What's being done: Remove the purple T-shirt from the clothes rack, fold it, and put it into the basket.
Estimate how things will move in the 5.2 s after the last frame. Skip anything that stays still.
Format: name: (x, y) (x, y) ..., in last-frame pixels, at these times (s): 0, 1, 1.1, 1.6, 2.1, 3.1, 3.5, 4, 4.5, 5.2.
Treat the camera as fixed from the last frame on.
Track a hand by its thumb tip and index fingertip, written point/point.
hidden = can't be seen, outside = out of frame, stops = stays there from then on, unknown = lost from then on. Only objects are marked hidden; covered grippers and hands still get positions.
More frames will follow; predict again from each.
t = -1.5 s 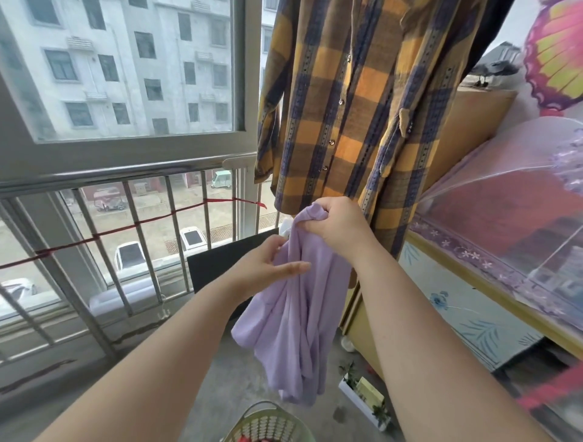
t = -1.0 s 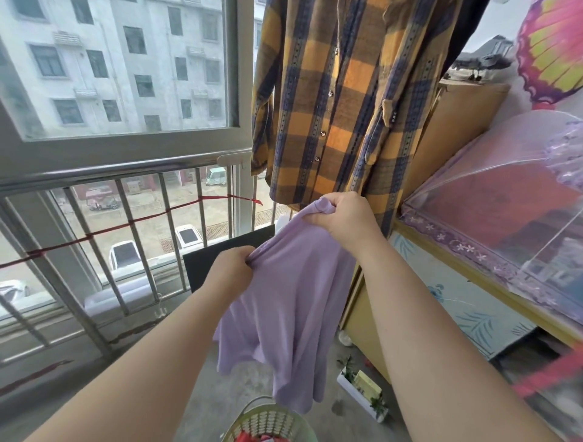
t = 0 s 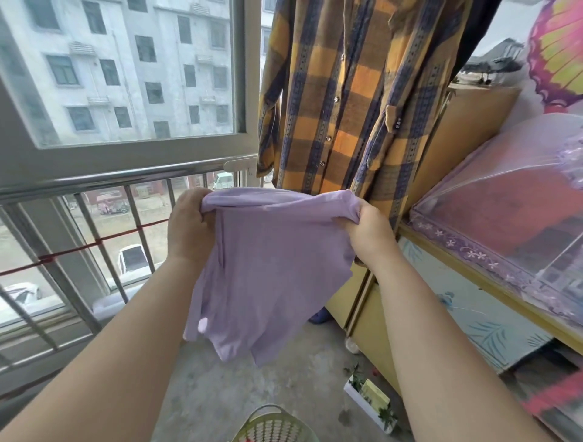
purple T-shirt: (269, 264) (268, 312) (275, 293) (279, 261) (261, 290) (267, 264) (268, 269) (275, 276) (277, 297) (262, 293)
left hand: (208, 208)/(216, 203) (222, 216)/(230, 217) (216, 212)/(230, 210) (189, 233)/(231, 231) (231, 226)/(243, 223) (216, 216)/(217, 196) (225, 222)/(227, 215) (229, 221)/(215, 229) (259, 221)/(256, 233) (270, 244)/(284, 229)
right hand: (341, 216)/(333, 218) (315, 247)/(307, 249) (350, 216)/(336, 218) (341, 203)/(328, 199) (343, 211)/(337, 215) (339, 213)/(342, 193) (344, 217)/(340, 200) (348, 219)/(350, 226) (323, 235)/(319, 242) (286, 248)/(287, 243)

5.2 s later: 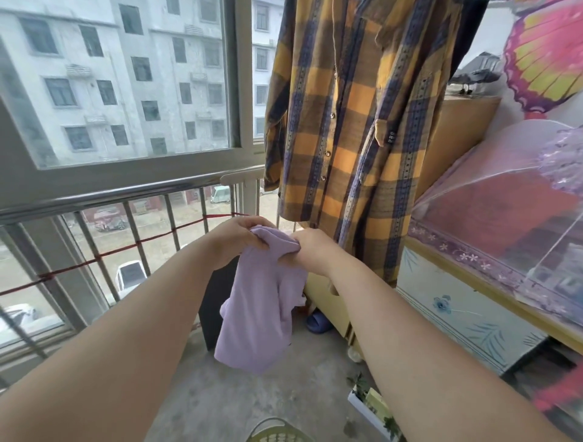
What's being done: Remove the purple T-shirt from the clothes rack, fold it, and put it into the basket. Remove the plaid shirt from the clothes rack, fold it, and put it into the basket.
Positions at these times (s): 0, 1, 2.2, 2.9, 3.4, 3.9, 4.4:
purple T-shirt: (260, 301) (300, 392) outside outside hidden hidden hidden
yellow and navy plaid shirt: (355, 123) (355, 123) (355, 123) (355, 123) (355, 123) (355, 123) (475, 15)
left hand: (265, 253)/(279, 238) (262, 335)/(265, 327) (256, 386)/(258, 376) (286, 302)/(287, 293) (336, 156)/(337, 139) (410, 45)/(401, 17) outside
right hand: (282, 256)/(282, 252) (319, 365)/(322, 366) unknown

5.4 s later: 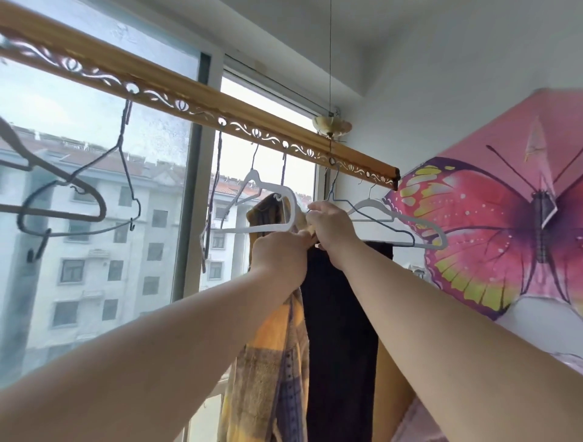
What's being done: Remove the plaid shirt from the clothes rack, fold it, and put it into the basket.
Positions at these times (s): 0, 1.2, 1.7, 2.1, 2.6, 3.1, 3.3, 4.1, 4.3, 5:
yellow and navy plaid shirt: (271, 351) (239, 407) outside outside outside outside outside outside outside outside
thin gray wire hanger: (290, 196) (281, 181) (275, 205) (264, 228) (264, 228) hidden hidden hidden hidden hidden
left hand: (288, 249)/(309, 222) (260, 308)/(251, 308) (222, 353)/(205, 362) (191, 374)/(177, 397) outside outside outside outside outside outside
right hand: (308, 215)/(301, 210) (290, 182)/(285, 185) (298, 211)/(290, 213) unknown

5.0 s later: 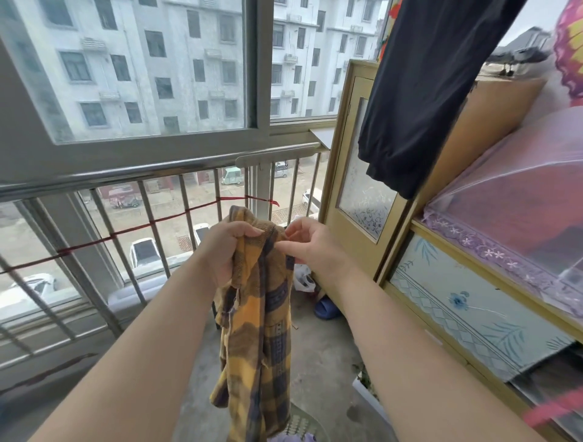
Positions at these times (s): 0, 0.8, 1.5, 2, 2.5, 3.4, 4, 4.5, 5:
yellow and navy plaid shirt: (257, 328) (301, 315) (286, 308) (293, 305) (295, 296) (264, 301) (265, 314) (262, 311) (266, 308)
left hand: (262, 234)/(265, 232) (276, 287)/(271, 286) (308, 240)/(332, 228) (288, 250)/(292, 247) (271, 231)/(272, 232) (244, 209)/(239, 223) (241, 234)/(253, 224) (232, 240)/(233, 237) (230, 220)/(229, 219)
right hand: (276, 246)/(282, 241) (320, 227)/(311, 225) (312, 219)/(300, 227) unknown

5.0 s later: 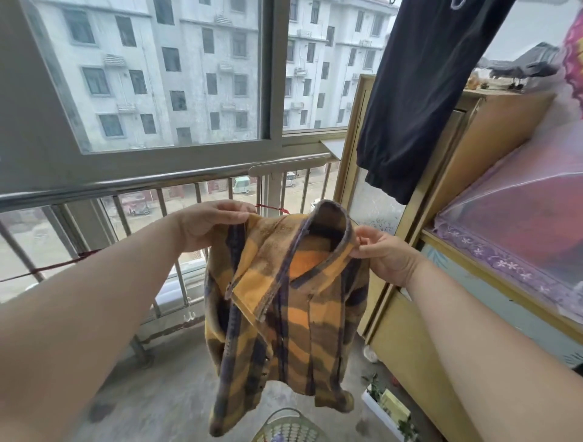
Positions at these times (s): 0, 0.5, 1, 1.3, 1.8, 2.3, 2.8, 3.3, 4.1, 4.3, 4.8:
yellow and navy plaid shirt: (282, 310) (285, 323) (283, 300) (284, 301) (284, 320) (287, 324) (279, 309) (278, 325) (284, 312) (286, 311) (290, 316)
left hand: (251, 225)/(248, 224) (258, 247)/(260, 240) (262, 251)/(266, 241) (274, 227)/(261, 245) (259, 220)/(258, 236) (289, 271)/(285, 257) (267, 213)/(251, 230) (295, 221)/(278, 238) (264, 247)/(266, 252) (268, 279)/(270, 267) (283, 244)/(267, 253)
right hand: (347, 256)/(341, 242) (350, 247)/(352, 236) (338, 226)/(342, 234) (340, 229)/(343, 236) (333, 234)/(334, 245) (327, 240)/(320, 240) (332, 233)/(328, 242) (303, 230)/(307, 232) (335, 234)/(326, 239) (327, 252)/(327, 239) (327, 233)/(328, 242)

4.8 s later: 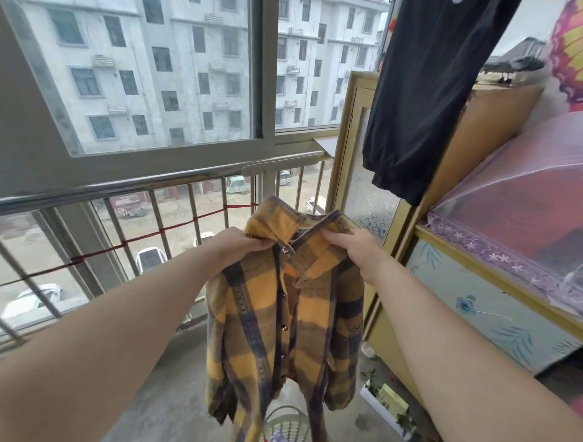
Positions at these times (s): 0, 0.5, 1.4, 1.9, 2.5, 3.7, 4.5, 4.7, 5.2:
yellow and navy plaid shirt: (284, 314) (275, 329) (266, 329) (269, 302) (300, 314) (295, 330) (282, 282) (278, 315) (283, 328)
left hand: (276, 243)/(261, 252) (294, 252)/(268, 260) (286, 281)/(286, 266) (274, 252)/(284, 244) (280, 311)/(275, 303) (268, 309)/(270, 297) (218, 238)/(231, 247) (219, 240)/(231, 245) (206, 242)/(214, 238)
right hand: (320, 230)/(321, 239) (307, 232)/(305, 244) (297, 262)/(282, 248) (271, 256)/(288, 223) (297, 231)/(301, 219) (330, 238)/(329, 228) (342, 189)/(336, 191) (322, 280)/(319, 267) (333, 261)/(323, 257)

